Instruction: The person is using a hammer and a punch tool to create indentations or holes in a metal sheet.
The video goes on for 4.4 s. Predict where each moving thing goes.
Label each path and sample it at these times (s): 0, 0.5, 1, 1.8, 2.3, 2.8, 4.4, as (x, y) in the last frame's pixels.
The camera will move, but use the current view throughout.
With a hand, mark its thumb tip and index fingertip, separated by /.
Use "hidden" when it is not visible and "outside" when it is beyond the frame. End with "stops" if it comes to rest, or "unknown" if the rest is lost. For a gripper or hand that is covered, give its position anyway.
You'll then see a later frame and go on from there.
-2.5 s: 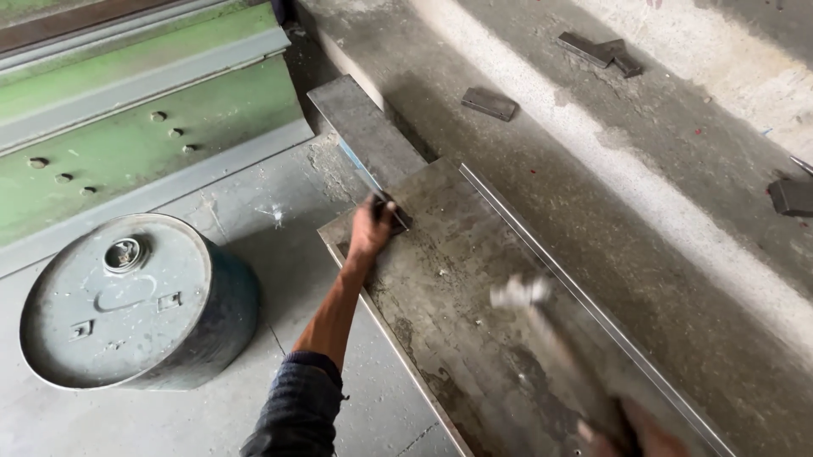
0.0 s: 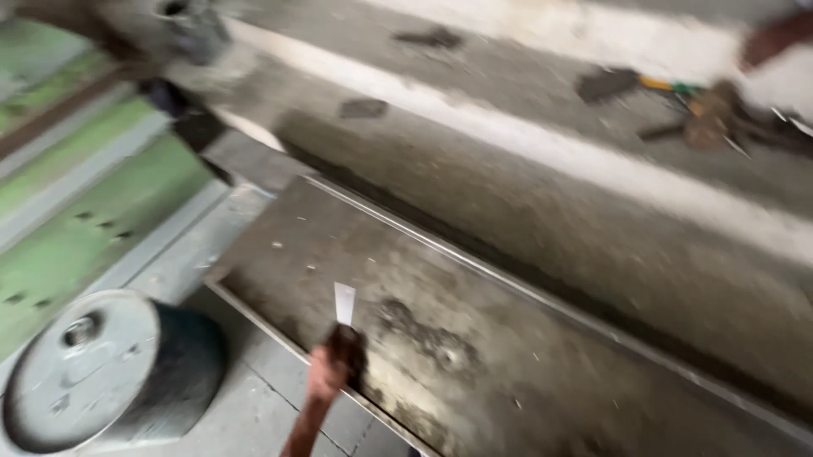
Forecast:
ball-peen hammer: hidden hidden (638, 449) (636, 394) (608, 395) (582, 397) (560, 359)
punch tool (dark block with thin metal strip): (346, 333) (473, 297) (494, 322) (500, 327) (420, 279) (441, 290) (385, 269)
left hand: (348, 337)/(356, 337) (479, 300)/(484, 302) (492, 321)/(496, 315) (501, 336)/(505, 328) (425, 279)/(428, 279) (441, 290)/(442, 282) (391, 269)/(395, 268)

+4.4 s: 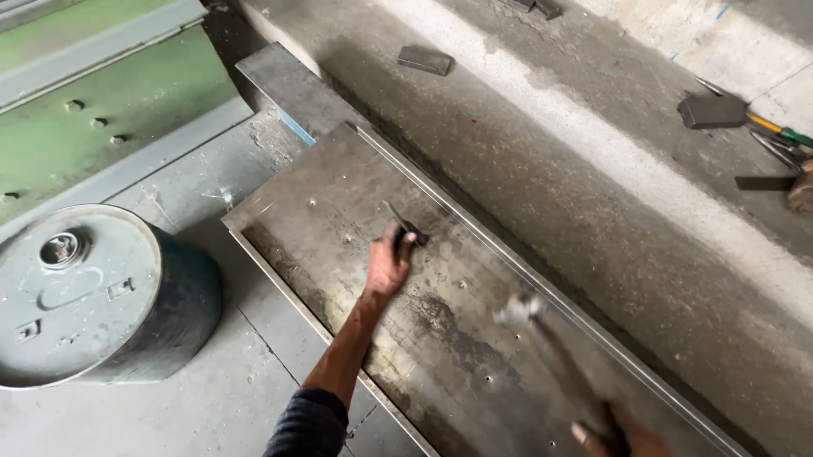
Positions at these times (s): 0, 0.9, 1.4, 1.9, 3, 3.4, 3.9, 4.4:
ball-peen hammer: (559, 364) (526, 269) (523, 302) (520, 332) (525, 318) (511, 321) (383, 163) (379, 157)
punch tool (dark block with thin metal strip): (406, 230) (417, 248) (355, 202) (370, 208) (310, 176) (321, 171) (334, 178) (330, 178)
left hand: (414, 231)/(416, 231) (420, 254)/(418, 251) (362, 200)/(359, 202) (376, 210)/(372, 209) (311, 172)/(298, 168) (326, 167)/(319, 167) (341, 180)/(331, 180) (330, 185)/(333, 178)
right hand: (589, 443)/(611, 422) (539, 324)/(574, 300) unknown

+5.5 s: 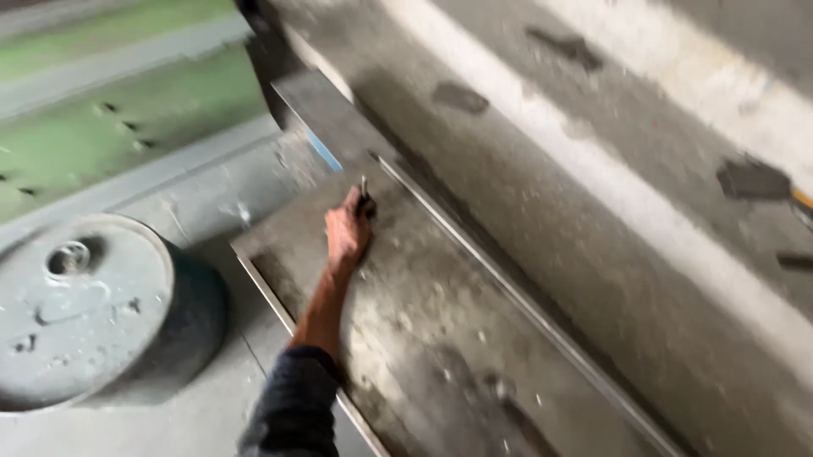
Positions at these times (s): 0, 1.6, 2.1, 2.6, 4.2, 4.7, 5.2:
ball-peen hammer: (521, 421) hidden hidden outside hidden outside outside
punch tool (dark block with thin metal strip): (365, 201) (373, 186) (552, 389) (559, 401) outside outside outside
left hand: (367, 211)/(369, 206) (373, 162)/(377, 176) (558, 393)/(560, 396) (571, 414)/(568, 412) outside outside outside

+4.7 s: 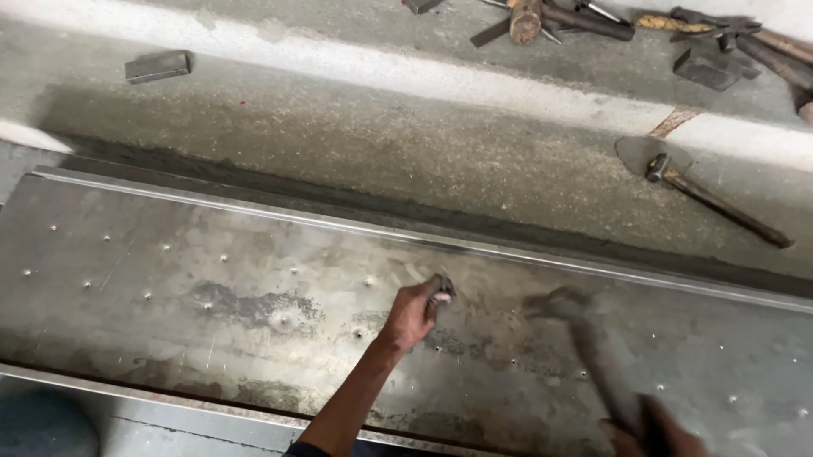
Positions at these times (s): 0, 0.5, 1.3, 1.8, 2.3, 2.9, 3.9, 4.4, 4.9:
ball-peen hammer: (597, 362) (536, 388) (555, 364) (523, 401) (495, 432) (576, 375) (658, 299) (677, 403) outside
punch tool (dark block with thin metal strip): (441, 289) (434, 277) (435, 294) (431, 289) (427, 277) (441, 288) (446, 264) (500, 293) (525, 322)
left hand: (445, 296)/(449, 286) (441, 298)/(446, 286) (446, 311)/(454, 303) (413, 327)/(436, 285) (434, 283)/(436, 281) (444, 295)/(450, 289) (454, 264)/(453, 260) (508, 299)/(508, 293) (484, 313)/(522, 315)
right hand: (622, 424)/(649, 401) (585, 412)/(597, 374) (582, 413)/(592, 379) unknown

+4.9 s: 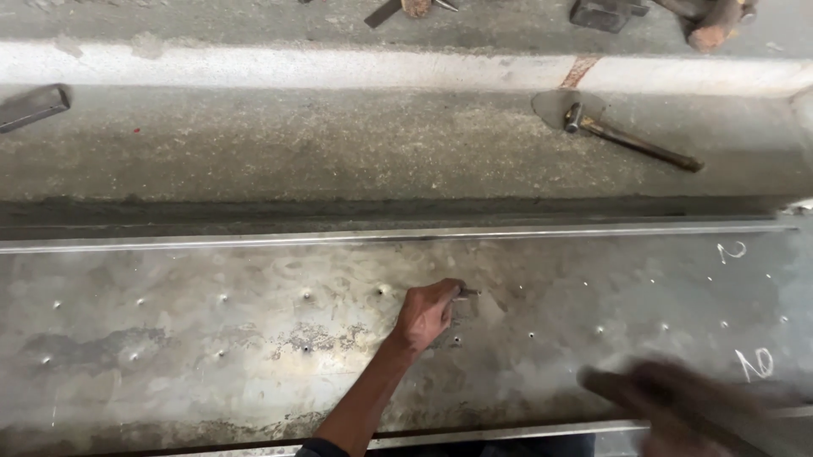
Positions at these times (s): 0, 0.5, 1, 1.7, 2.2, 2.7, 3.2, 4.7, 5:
ball-peen hammer: (692, 406) (595, 357) (610, 449) outside (656, 436) (550, 423) (482, 415) (604, 358) outside
punch tool (dark block with thin metal strip): (459, 292) (445, 280) (513, 257) (525, 277) (499, 264) (425, 279) (472, 280) (508, 299) (513, 259)
left hand: (418, 294)/(456, 286) (412, 312)/(451, 284) (523, 262)/(516, 256) (512, 280)/(520, 278) (504, 288)/(512, 267) (430, 276)/(435, 264) (480, 280)/(478, 276) (490, 304)/(499, 303) (522, 266)/(521, 265)
right hand: (599, 390)/(602, 367) (612, 408)/(627, 370) outside (655, 430)/(663, 395) unknown

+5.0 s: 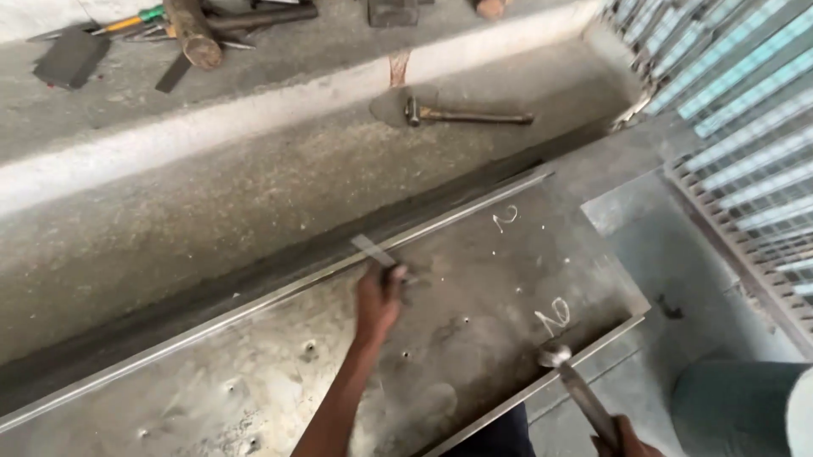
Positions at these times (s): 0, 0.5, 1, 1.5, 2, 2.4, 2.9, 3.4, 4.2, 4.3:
ball-peen hammer: (582, 396) (592, 402) (575, 316) (568, 320) (584, 361) (597, 401) (640, 335) (751, 271) (635, 377) (627, 382)
punch tool (dark block with thin metal strip): (386, 264) (433, 257) (447, 274) (455, 275) (440, 280) (477, 232) (487, 234) (506, 247) (485, 192) (501, 189)
left hand: (396, 268)/(397, 265) (440, 258)/(434, 253) (454, 276)/(452, 268) (452, 283)/(453, 277) (449, 266)/(449, 256) (486, 233)/(482, 228) (491, 239)/(493, 233) (494, 251)/(506, 240) (499, 195)/(493, 195) (510, 190)/(505, 189)
right hand: (591, 428)/(603, 418) (602, 445)/(615, 434) (588, 373)/(592, 342) (642, 370)/(621, 367) (604, 386)/(611, 381) (600, 442)/(620, 429) (658, 387)/(652, 373) (709, 349)/(703, 330) (636, 418)/(657, 401) (628, 424)/(654, 409)

